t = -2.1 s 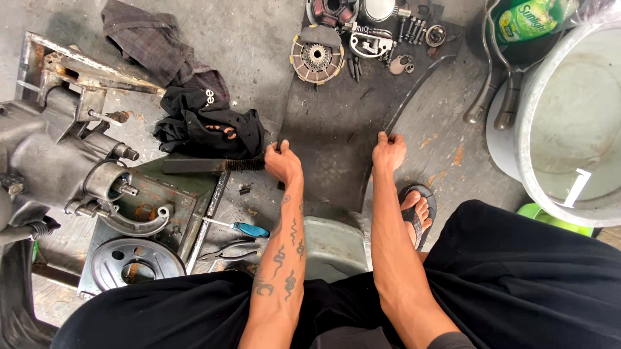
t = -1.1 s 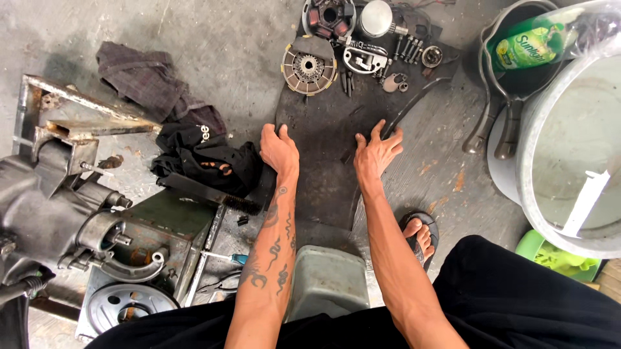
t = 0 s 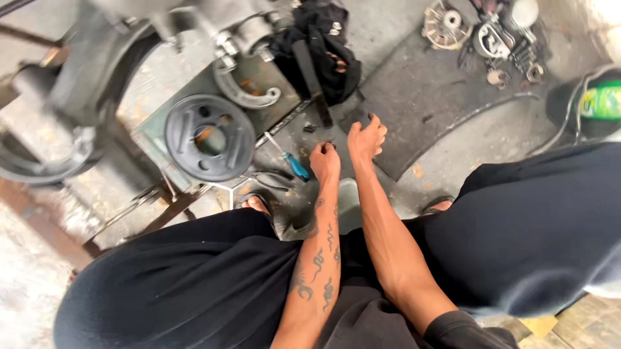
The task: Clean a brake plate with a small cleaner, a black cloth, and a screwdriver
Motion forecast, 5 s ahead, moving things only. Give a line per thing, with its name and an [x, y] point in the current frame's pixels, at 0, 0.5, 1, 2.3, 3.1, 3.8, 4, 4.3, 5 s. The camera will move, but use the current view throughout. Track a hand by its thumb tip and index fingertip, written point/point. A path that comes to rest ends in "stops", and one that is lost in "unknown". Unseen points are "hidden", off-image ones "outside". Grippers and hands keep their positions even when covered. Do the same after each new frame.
round black brake plate: [210, 138] [210, 138] [210, 138] [213, 145] [198, 164] [211, 147] [202, 153] [199, 159] [205, 134]
small dark abrasive cleaner piece: [310, 127] hidden hidden [308, 144] [209, 96] [180, 91] [168, 99] [168, 105] [214, 68]
left hand: [328, 146]/[331, 143] [304, 141]/[307, 137] [257, 170]/[269, 166] [192, 175]/[203, 171] [147, 160]/[150, 151] [170, 130]/[180, 118] [161, 131]/[177, 121] [163, 139]/[179, 135] [137, 137]/[173, 128]
right hand: [358, 127]/[369, 117] [330, 125]/[332, 113] [316, 115]/[321, 109] [308, 145]/[311, 143] [213, 91]/[219, 85] [181, 90]/[185, 87] [168, 97]/[177, 98] [169, 102]/[176, 103] [226, 65]/[231, 63]

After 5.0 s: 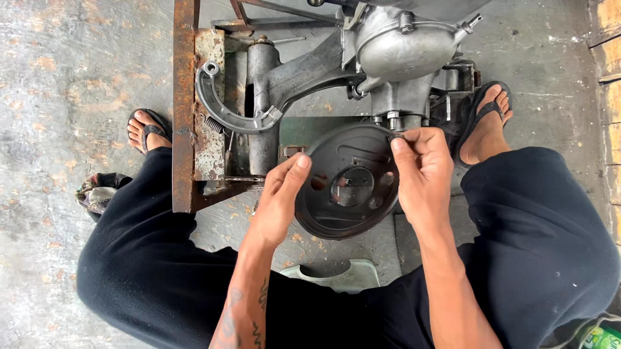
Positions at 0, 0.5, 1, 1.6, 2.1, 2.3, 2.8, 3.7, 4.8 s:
round black brake plate: [348, 182] [347, 203] [338, 189] [322, 161] [349, 186] [344, 199] [339, 181] [348, 191] [328, 153]
small dark abrasive cleaner piece: [393, 138] [346, 153] [371, 138] [382, 149] [380, 138] [347, 151] [369, 131] [376, 131] [366, 138]
left hand: [305, 161]/[319, 158] [324, 161]/[337, 152] [305, 156]/[322, 146] [259, 148]/[274, 134] [316, 156]/[321, 128] [328, 164]/[336, 142] [313, 160]/[320, 133] [329, 185]/[356, 136] [340, 190]/[319, 127]
right hand: [405, 141]/[408, 141] [349, 148]/[355, 154] [376, 136]/[381, 142] [386, 154]/[387, 151] [384, 142]/[391, 139] [349, 150]/[354, 151] [373, 132]/[372, 130] [384, 134]/[383, 133] [371, 139]/[364, 138]

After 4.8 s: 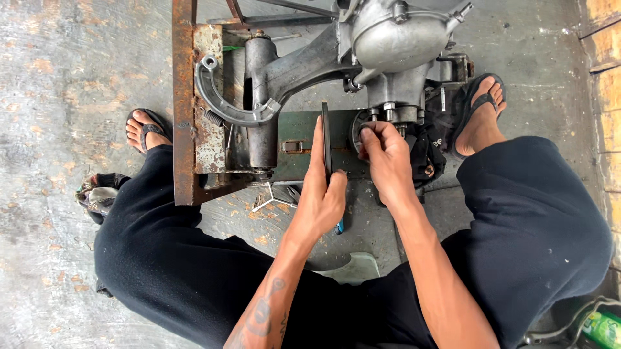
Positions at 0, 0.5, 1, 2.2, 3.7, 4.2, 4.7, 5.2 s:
round black brake plate: [326, 145] [328, 143] [347, 154] [350, 163] [338, 154] [303, 133] [316, 136] [336, 139]
small dark abrasive cleaner piece: [363, 129] hidden hidden hidden [332, 148] [336, 192] [395, 131] [341, 142]
left hand: [339, 178]/[317, 118] [333, 153]/[314, 112] [349, 165]/[338, 136] [352, 160]/[346, 128] [319, 144]/[327, 120] [265, 136]/[266, 109] [268, 136]/[276, 111] [321, 143]/[317, 117]
right hand: [368, 130]/[361, 130] [361, 138]/[356, 136] [357, 140]/[348, 141] [356, 130]/[356, 125] [339, 156]/[328, 142] [331, 191]/[323, 188] [403, 137]/[394, 131] [346, 143]/[341, 135]

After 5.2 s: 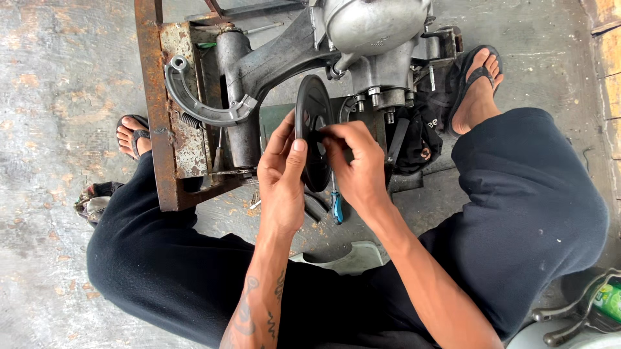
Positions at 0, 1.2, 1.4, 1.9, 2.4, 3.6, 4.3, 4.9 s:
left hand: [298, 139]/[293, 111] [302, 146]/[311, 121] [298, 146]/[307, 122] [303, 147]/[311, 122] [283, 144]/[292, 117] [298, 135]/[289, 111] [290, 136]/[282, 113] [291, 136]/[282, 112]
right hand: [327, 136]/[321, 128] [329, 136]/[324, 132] [325, 143]/[319, 141] [331, 139]/[326, 138] [331, 134]/[325, 132] [326, 137]/[320, 129] [325, 143]/[321, 138] [328, 137]/[332, 131]

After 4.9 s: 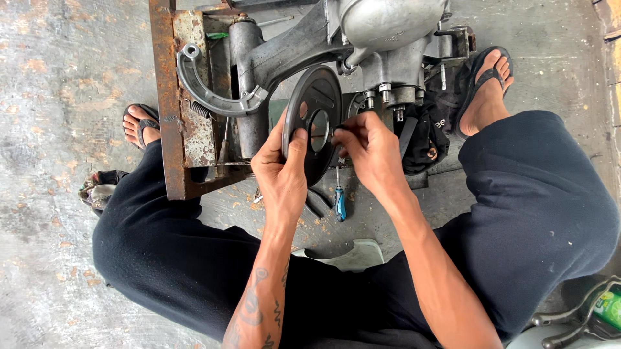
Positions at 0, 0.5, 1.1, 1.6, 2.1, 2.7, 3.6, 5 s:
round black brake plate: [313, 127] [329, 126] [335, 139] [313, 133] [323, 131] [324, 132] [327, 123] [327, 122]
small dark abrasive cleaner piece: [337, 137] [335, 140] [344, 134] [329, 133] [330, 140] [332, 128] [325, 147] [383, 111]
left hand: [302, 129]/[294, 105] [320, 135]/[315, 109] [322, 142]/[325, 119] [298, 130]/[300, 108] [310, 129]/[310, 107] [310, 130]/[310, 107] [319, 131]/[315, 106] [298, 119]/[304, 102]
right hand: [337, 132]/[342, 126] [338, 139]/[344, 144] [342, 131]/[354, 133] [332, 136]/[333, 129] [336, 143]/[329, 132] [338, 135]/[338, 124] [323, 150]/[324, 142] [392, 110]/[385, 111]

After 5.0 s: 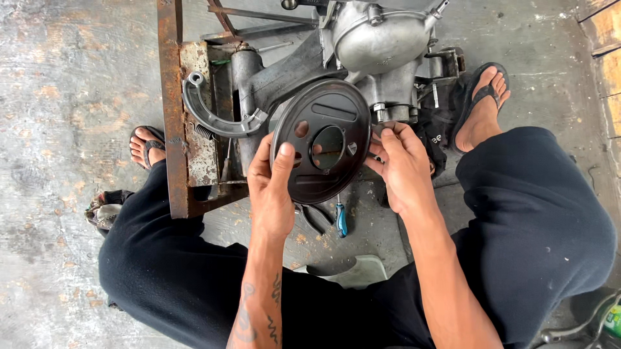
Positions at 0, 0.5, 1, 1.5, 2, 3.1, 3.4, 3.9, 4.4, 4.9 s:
round black brake plate: [323, 142] [323, 156] [316, 153] [297, 145] [363, 170] [390, 175] [388, 175] [395, 176] stops
small dark abrasive cleaner piece: [378, 130] [371, 129] [373, 127] [353, 147] hidden hidden hidden hidden hidden hidden
black cloth with white lettering: [434, 150] [434, 150] [434, 150] [434, 150] [432, 154] [437, 170] [426, 166] [443, 161] [449, 162] [444, 172]
left hand: [296, 141]/[301, 124] [290, 140]/[308, 159] [283, 145]/[295, 155] [259, 145]/[265, 147] [337, 161]/[345, 158] [372, 167]/[388, 175] [372, 168]/[385, 177] [378, 167]/[389, 184] [380, 168]/[393, 184] [382, 170]/[388, 184]
right hand: [386, 129]/[380, 130] [381, 130]/[378, 126] [381, 128]/[379, 123] [355, 162]/[348, 152] [437, 171]/[449, 168] [407, 165]/[405, 158] [400, 161]/[396, 159] [414, 155]/[406, 155] [419, 159]/[412, 157] [401, 168]/[396, 165]

